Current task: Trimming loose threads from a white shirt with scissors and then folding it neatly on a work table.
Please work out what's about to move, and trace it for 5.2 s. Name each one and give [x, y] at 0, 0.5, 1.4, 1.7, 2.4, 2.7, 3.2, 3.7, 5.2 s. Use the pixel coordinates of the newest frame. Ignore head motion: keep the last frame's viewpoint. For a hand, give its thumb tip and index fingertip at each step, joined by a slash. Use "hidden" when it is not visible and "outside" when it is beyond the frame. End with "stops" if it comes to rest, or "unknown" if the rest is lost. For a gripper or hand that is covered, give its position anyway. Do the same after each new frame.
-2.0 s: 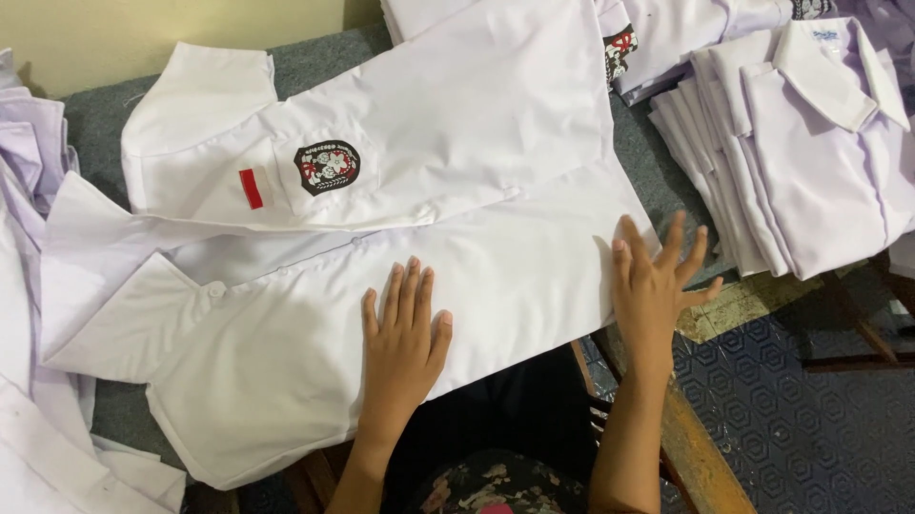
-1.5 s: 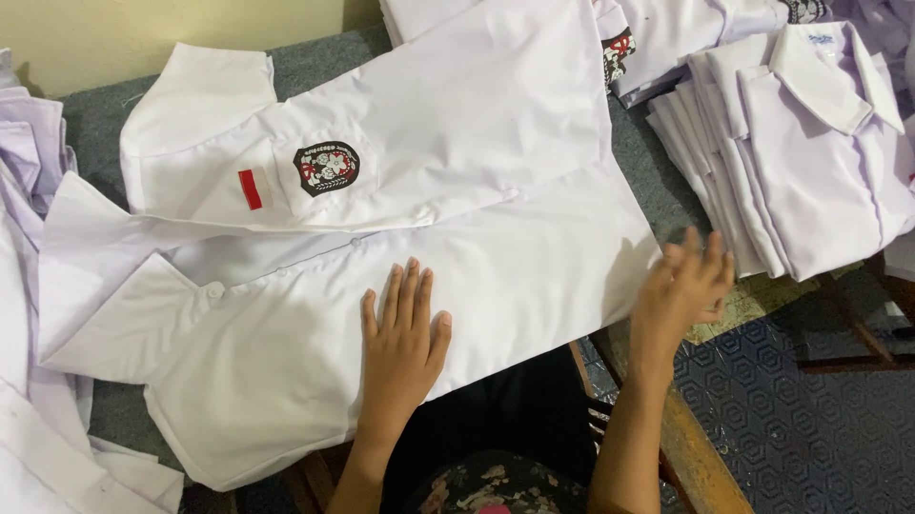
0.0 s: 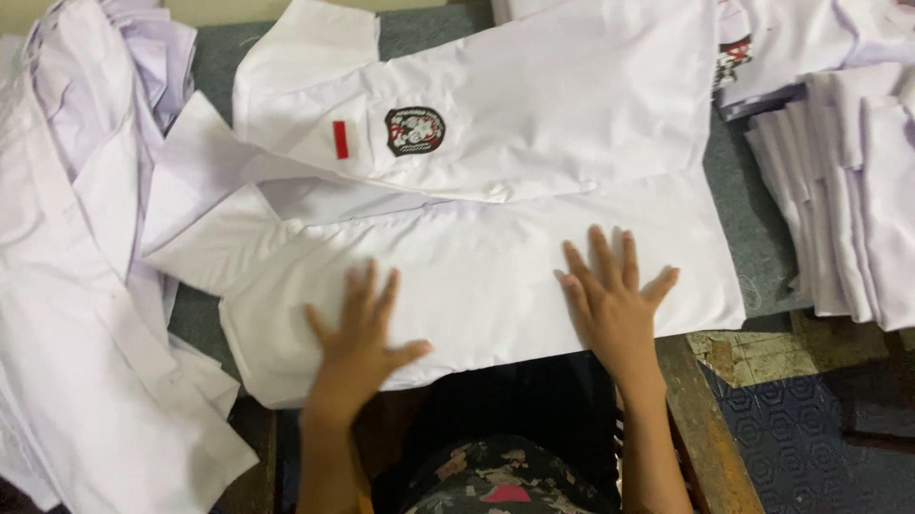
white short-sleeved shirt with pocket badge: [457, 200] [448, 207] [414, 219] [390, 216] [416, 207] [427, 205] [434, 207] [436, 207] [452, 204]
left hand: [427, 345]/[391, 272] [275, 314]/[266, 275] [181, 343]/[214, 300] [181, 346]/[182, 322] [223, 322]/[237, 308] [233, 332]/[252, 304] [283, 305]/[268, 269] [287, 299]/[272, 267] [174, 195]/[118, 105]
right hand: [561, 280]/[565, 244] [496, 305]/[496, 258] [339, 388]/[320, 333] [323, 449]/[313, 434] [350, 344]/[330, 302] [461, 283]/[455, 244] [614, 244]/[636, 205] [517, 307]/[500, 277] [617, 187]/[609, 161]

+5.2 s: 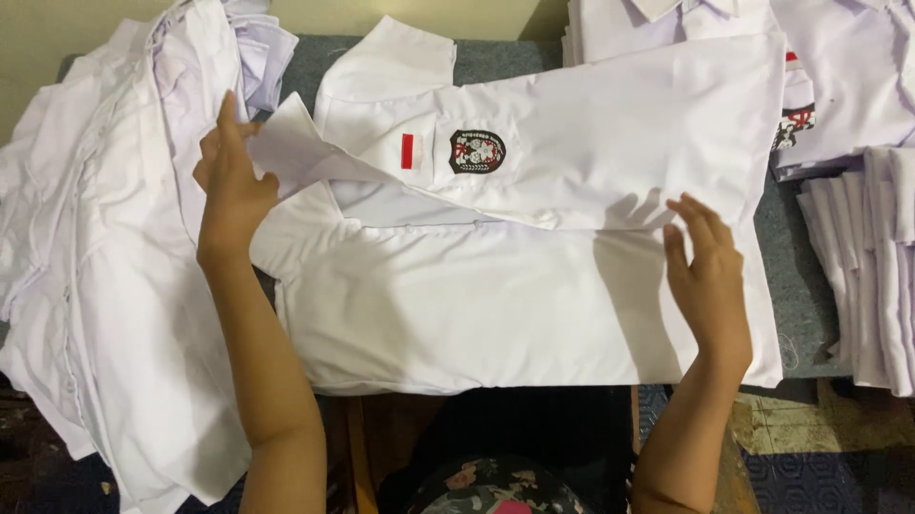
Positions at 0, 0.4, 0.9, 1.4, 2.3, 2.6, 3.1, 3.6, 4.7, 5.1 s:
left hand: [259, 183]/[232, 99] [254, 203]/[294, 198] [335, 183]/[326, 162] [357, 192]/[349, 194] [330, 80]/[315, 92] [337, 141]/[303, 128] [281, 127]/[278, 102] [390, 137]/[377, 104] stops
right hand: [673, 231]/[668, 205] [636, 243]/[628, 220] [525, 193]/[516, 167] [579, 186]/[578, 146] [333, 259]/[316, 231] [333, 256]/[317, 231] [332, 255]/[316, 231] [400, 182]/[396, 152] [736, 68]/[792, 41] [605, 128]/[605, 85]

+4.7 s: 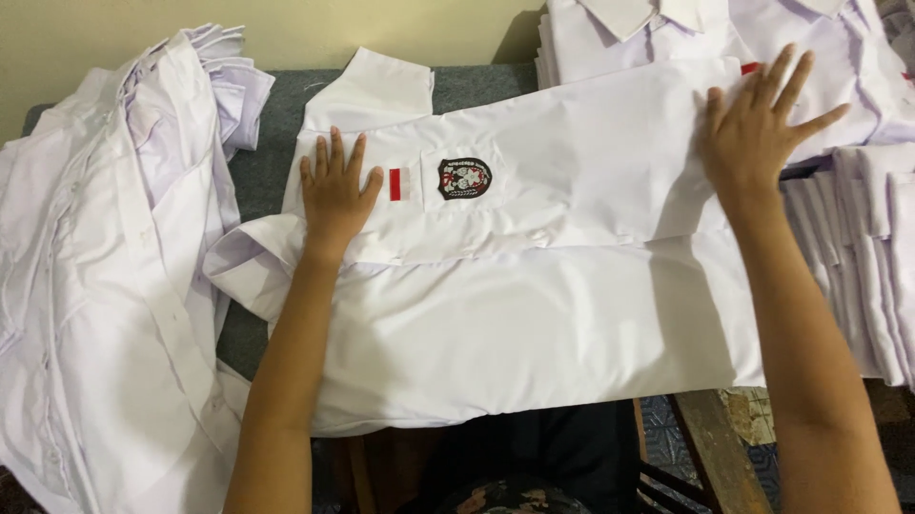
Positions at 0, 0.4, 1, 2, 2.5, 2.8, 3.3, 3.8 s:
left hand: [378, 171]/[361, 135] [376, 171]/[360, 136] [377, 170]/[360, 136] [378, 171]/[367, 137] [596, 195]/[614, 149] [606, 186]/[613, 138] stops
right hand: [703, 87]/[751, 58] [583, 150]/[579, 109] [614, 136]/[612, 98] [660, 171]/[730, 116] [690, 151]/[722, 126] [631, 155]/[700, 118] [660, 150]/[710, 128] [703, 154]/[767, 142]

